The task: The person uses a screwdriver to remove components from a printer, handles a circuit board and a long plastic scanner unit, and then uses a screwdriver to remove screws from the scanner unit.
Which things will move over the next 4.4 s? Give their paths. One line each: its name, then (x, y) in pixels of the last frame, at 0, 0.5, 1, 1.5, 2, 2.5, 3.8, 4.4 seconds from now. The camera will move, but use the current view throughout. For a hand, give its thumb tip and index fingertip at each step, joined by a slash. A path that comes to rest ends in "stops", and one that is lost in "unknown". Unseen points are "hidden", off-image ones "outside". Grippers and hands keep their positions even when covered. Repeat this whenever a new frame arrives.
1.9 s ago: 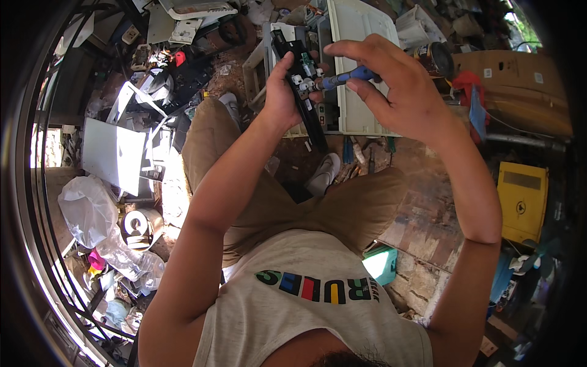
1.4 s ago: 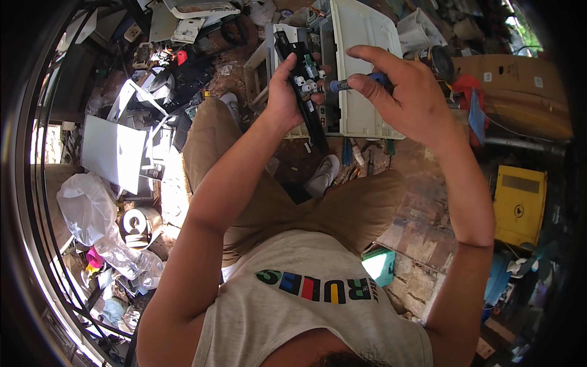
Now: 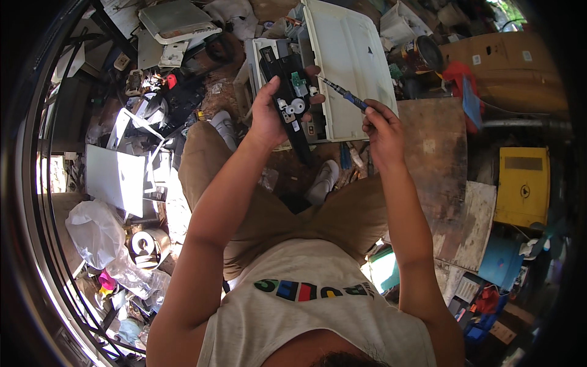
black bracket with white gears and green circuit board: (294, 95) (298, 96) (302, 101) (300, 99) (298, 92) (296, 95) (315, 69) (196, 119)
left hand: (273, 75)/(307, 68) (279, 74)/(318, 74) (280, 78)/(318, 80) (277, 77)/(314, 81) (262, 71)/(307, 74) (277, 72)/(303, 83) (245, 71)/(301, 64) (273, 79)/(286, 71)
right hand: (369, 109)/(366, 101) (348, 104)/(356, 99) (331, 90)/(336, 74) (326, 89)/(322, 82) (320, 83)/(315, 76) (296, 89)/(311, 80) (312, 86)/(321, 69) (209, 150)/(202, 97)

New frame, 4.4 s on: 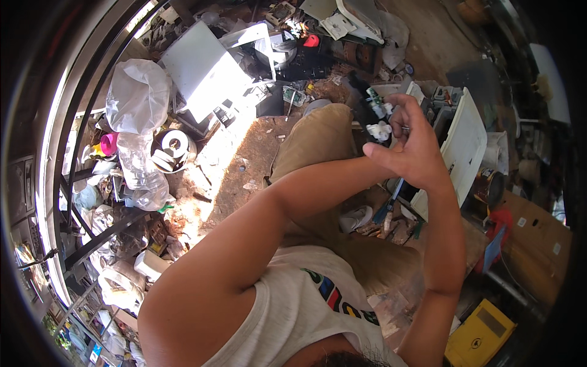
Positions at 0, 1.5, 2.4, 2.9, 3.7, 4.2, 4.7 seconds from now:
long black scanner bar with white label: hidden (404, 171) (445, 164) (437, 188) (433, 196) (430, 216) (432, 222)
left hand: (425, 135)/(431, 135) (422, 130)/(427, 138) (347, 44)/(338, 34) (255, 73)/(256, 71) (282, 52)/(279, 46) (424, 216)/(430, 206) (429, 229)/(438, 212)
right hand: (369, 147)/(390, 103) (395, 129)/(388, 112) (435, 192)/(433, 174) (428, 212)/(425, 200) (423, 222)/(427, 204) (413, 248)/(426, 226) (414, 255)/(422, 235)

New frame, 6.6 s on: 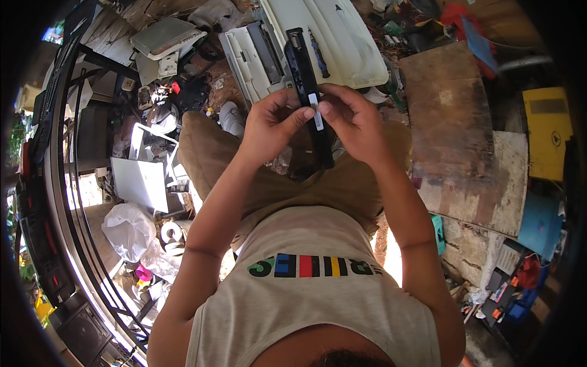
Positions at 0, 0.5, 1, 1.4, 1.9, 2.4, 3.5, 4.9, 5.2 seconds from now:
long black scanner bar with white label: (310, 96) (312, 101) (303, 96) (303, 100) (305, 96) (303, 123) (261, 97) (271, 65) (272, 67)
left hand: (309, 108)/(308, 102) (307, 109)/(312, 103) (299, 99)/(301, 99) (297, 101)/(306, 98) (304, 100)/(307, 98) (312, 116)/(312, 97) (251, 88)/(264, 87) (270, 49)/(270, 54) (265, 57)/(274, 60)
right hand: (322, 105)/(321, 95) (318, 101)/(319, 93) (316, 118)/(313, 109) (316, 127)/(309, 117) (316, 121)/(312, 111) (333, 119)/(329, 108) (399, 145)/(401, 145) (360, 168)/(364, 170) (369, 167)/(373, 164)

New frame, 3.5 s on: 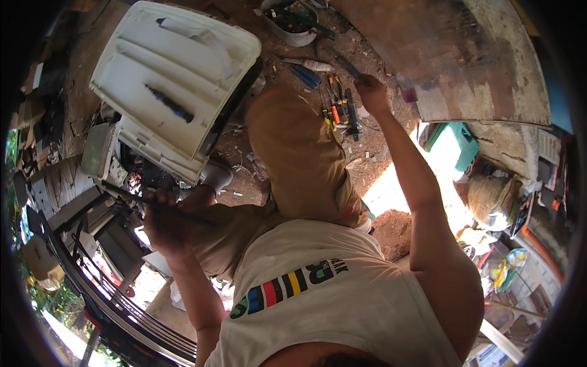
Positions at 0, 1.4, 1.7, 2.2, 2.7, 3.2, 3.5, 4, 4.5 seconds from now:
long black scanner bar with white label: (158, 206) (137, 181) (143, 171) (171, 180) (168, 202) (174, 211) (159, 207) (160, 202) (161, 203)
long screwdriver with black and yellow handle: hidden hidden (344, 99) (203, 174) (195, 196) (191, 173) (183, 159) (208, 198) (202, 226)
left hand: (145, 209)/(152, 195) (122, 173)/(129, 171) (129, 176)/(141, 160) (179, 187)/(178, 177) (175, 205)/(179, 198) (169, 214)/(180, 206) (154, 207)/(153, 197) (158, 198)/(157, 193) (155, 195)/(154, 190)
right hand: (354, 82)/(357, 78) (340, 116)/(346, 115) (345, 114)/(347, 108) (199, 186)/(202, 169) (189, 213)/(195, 196) (189, 198)/(196, 187) (186, 181)/(191, 161) (215, 212)/(206, 190) (214, 227)/(190, 220)

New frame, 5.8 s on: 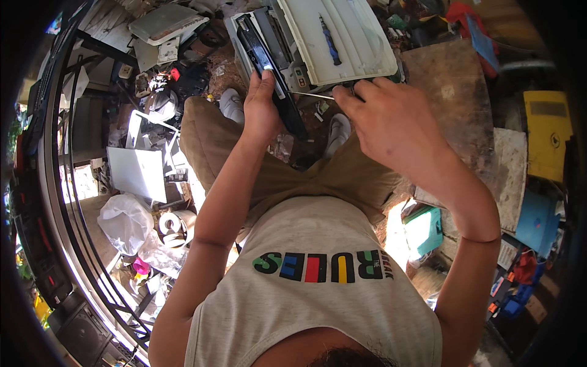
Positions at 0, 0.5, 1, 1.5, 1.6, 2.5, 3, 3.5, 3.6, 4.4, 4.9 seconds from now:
long black scanner bar with white label: (271, 78) (285, 77) (284, 79) (284, 82) (284, 84) (297, 93) (318, 96) (294, 93) (292, 95) (297, 80) (332, 85)
long screwdriver with black and yellow handle: (338, 99) (356, 92) (353, 97) (354, 98) (352, 102) (366, 120) (355, 143) (350, 145) (346, 149) (319, 142) (326, 135)
left hand: (265, 70)/(276, 65) (278, 68)/(293, 72) (274, 68)/(294, 74) (270, 67)/(292, 72) (271, 69)/(291, 72) (294, 76)/(317, 77) (312, 77)/(336, 80) (289, 76)/(313, 70) (287, 81)/(309, 70) (317, 72)/(300, 66) (353, 85)/(325, 73)
right hand: (359, 111)/(345, 92) (358, 101)/(353, 89) (354, 106)/(350, 94) (353, 107)/(347, 96) (352, 109)/(346, 98) (370, 127)/(369, 114) (365, 148)/(357, 132) (350, 155)/(348, 138) (346, 157)/(346, 141) (294, 157)/(296, 139) (301, 145)/(297, 136)

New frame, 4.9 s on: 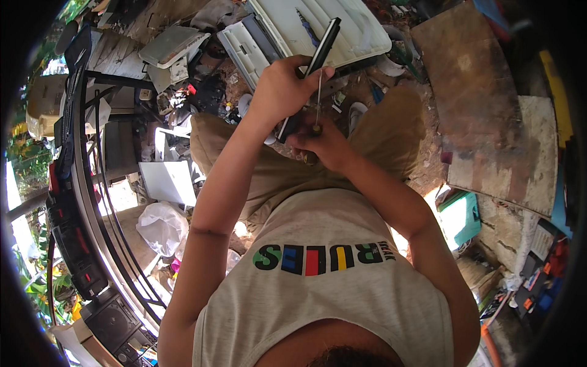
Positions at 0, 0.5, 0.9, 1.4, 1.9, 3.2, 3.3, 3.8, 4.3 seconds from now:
long black scanner bar with white label: (310, 77) (256, 58) (234, 50) (232, 11) (237, 20) (221, 18) (216, 21) (216, 30) (227, 33)
long screwdriver with black and yellow handle: (316, 128) (323, 124) (328, 127) (332, 119) (302, 105) (302, 121) (303, 122) (319, 116) (325, 114)
left hand: (329, 72)/(304, 66) (236, 40)/(268, 36) (210, 41)/(243, 19) (258, 0)/(257, 10) outside outside outside (222, 28)/(226, 18) (238, 45)/(239, 24)
right hand: (290, 141)/(289, 133) (317, 130)/(314, 110) (330, 134)/(320, 116) (329, 127)/(327, 109) (299, 109)/(292, 92) (301, 121)/(286, 102) (303, 123)/(289, 102) (320, 116)/(305, 94) (323, 116)/(310, 93)

